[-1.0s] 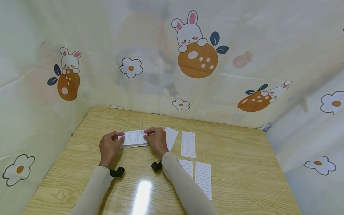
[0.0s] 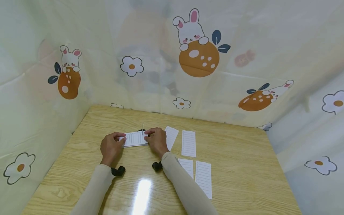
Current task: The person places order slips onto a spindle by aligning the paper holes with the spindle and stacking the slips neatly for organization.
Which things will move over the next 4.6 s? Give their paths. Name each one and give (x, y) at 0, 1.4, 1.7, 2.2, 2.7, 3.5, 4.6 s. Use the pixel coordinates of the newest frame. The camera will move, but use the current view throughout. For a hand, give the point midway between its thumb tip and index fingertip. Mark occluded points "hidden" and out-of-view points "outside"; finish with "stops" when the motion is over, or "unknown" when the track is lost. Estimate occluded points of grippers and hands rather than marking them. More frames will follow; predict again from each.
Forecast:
left hand: (133, 136) (133, 137) (137, 139) (147, 141) (157, 140) (164, 141) (167, 142)
right hand: (151, 134) (154, 135) (155, 135) (163, 133) (168, 131) (175, 130) (179, 128)

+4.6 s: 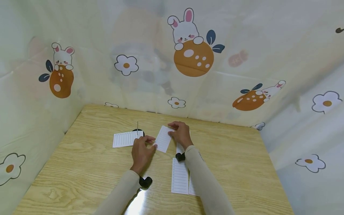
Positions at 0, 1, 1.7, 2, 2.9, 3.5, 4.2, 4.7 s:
white lined paper slip: (163, 139) (161, 138) (161, 142) (161, 143) (146, 143) (144, 145) (137, 143) (130, 139)
left hand: (162, 141) (161, 142) (162, 142) (162, 141) (155, 135) (149, 132) (142, 129) (137, 126)
right hand: (174, 128) (174, 130) (176, 130) (178, 129) (173, 127) (171, 126) (166, 124) (162, 122)

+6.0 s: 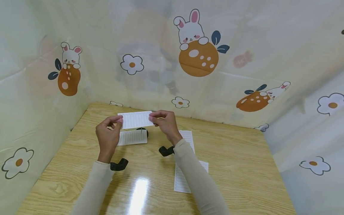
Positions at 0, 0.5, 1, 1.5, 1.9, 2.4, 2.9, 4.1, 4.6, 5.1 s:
white lined paper slip: (135, 120) (133, 120) (132, 121) (132, 122) (131, 123) (132, 126) (132, 129) (133, 134) stops
left hand: (129, 118) (126, 118) (126, 120) (126, 121) (126, 122) (126, 124) (127, 126) (129, 131) stops
right hand: (156, 116) (153, 118) (152, 119) (152, 120) (151, 121) (151, 123) (151, 126) (151, 132) stops

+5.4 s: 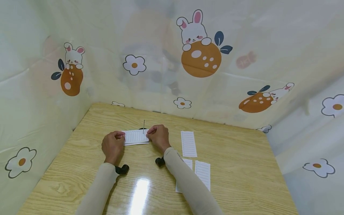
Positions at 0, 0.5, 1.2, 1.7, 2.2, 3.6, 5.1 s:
left hand: (131, 134) (131, 135) (134, 135) (144, 135) (155, 137) (177, 140) (191, 147)
right hand: (153, 133) (154, 134) (159, 132) (163, 131) (168, 130) (186, 129) (194, 132)

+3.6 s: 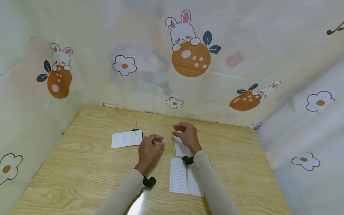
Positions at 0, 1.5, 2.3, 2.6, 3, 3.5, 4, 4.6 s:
white lined paper slip: (181, 146) (181, 146) (181, 146) (182, 144) (182, 142) (180, 140) (175, 134) (169, 132)
left hand: (170, 140) (184, 146) (183, 148) (183, 148) (183, 145) (181, 143) (178, 138) (170, 135)
right hand: (178, 129) (187, 132) (187, 134) (188, 133) (189, 131) (190, 129) (189, 127) (186, 127)

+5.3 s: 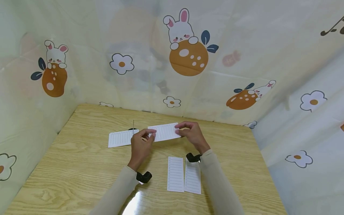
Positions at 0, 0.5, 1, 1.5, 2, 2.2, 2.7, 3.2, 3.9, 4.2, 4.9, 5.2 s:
white lined paper slip: (164, 132) (157, 131) (151, 128) (143, 125) (138, 122) (137, 122) (131, 120) (126, 120) (123, 122) stops
left hand: (162, 132) (154, 129) (147, 127) (140, 124) (134, 121) (132, 120) (127, 119) (122, 118) (120, 120) stops
right hand: (181, 129) (174, 128) (169, 125) (162, 122) (157, 119) (156, 118) (151, 117) (146, 117) (144, 119) stops

